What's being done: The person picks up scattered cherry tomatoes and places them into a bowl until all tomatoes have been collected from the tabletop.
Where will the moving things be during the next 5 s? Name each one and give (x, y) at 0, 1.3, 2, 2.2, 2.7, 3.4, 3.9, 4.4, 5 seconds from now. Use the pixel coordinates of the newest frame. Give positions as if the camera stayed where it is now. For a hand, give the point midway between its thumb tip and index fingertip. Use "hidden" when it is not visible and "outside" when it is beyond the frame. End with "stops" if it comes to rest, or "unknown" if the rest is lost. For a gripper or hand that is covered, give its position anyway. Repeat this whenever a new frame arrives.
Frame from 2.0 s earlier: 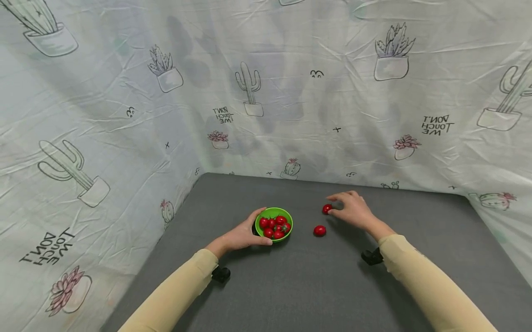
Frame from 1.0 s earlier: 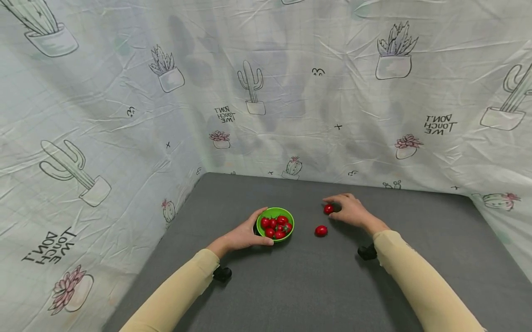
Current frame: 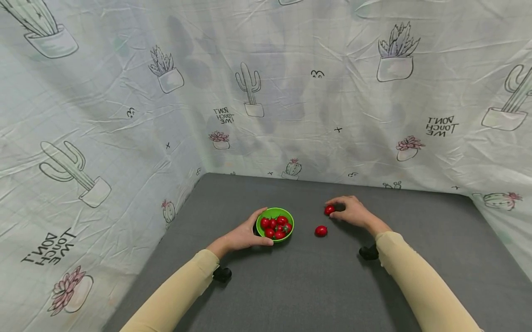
red cherry tomato: (330, 210) (325, 206) (308, 203) (302, 203) (290, 202) (280, 205) (277, 209) (274, 215) (274, 215)
right hand: (327, 210) (322, 207) (304, 205) (298, 205) (286, 205) (277, 207) (273, 211) (274, 212) (281, 209)

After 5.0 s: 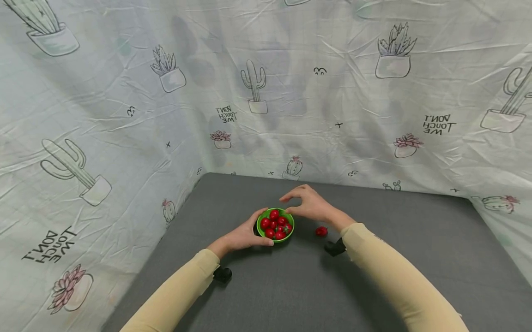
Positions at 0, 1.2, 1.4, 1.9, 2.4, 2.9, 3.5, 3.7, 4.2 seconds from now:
right hand: (280, 208) (304, 210) (307, 212) (314, 217) (321, 222) (321, 228) (321, 231) stops

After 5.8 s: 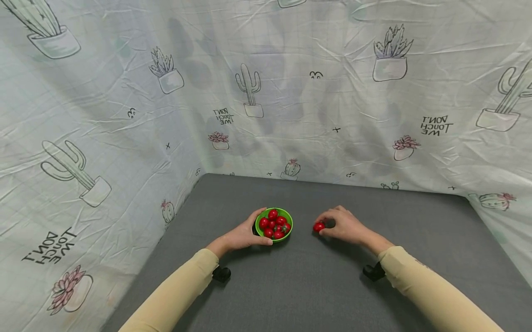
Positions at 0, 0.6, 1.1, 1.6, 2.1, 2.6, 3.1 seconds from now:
red cherry tomato: (319, 226) (317, 213) (309, 208) (294, 206) (284, 209) (277, 213) (276, 216)
right hand: (316, 230) (313, 217) (305, 211) (291, 208) (279, 211) (272, 217) (271, 219)

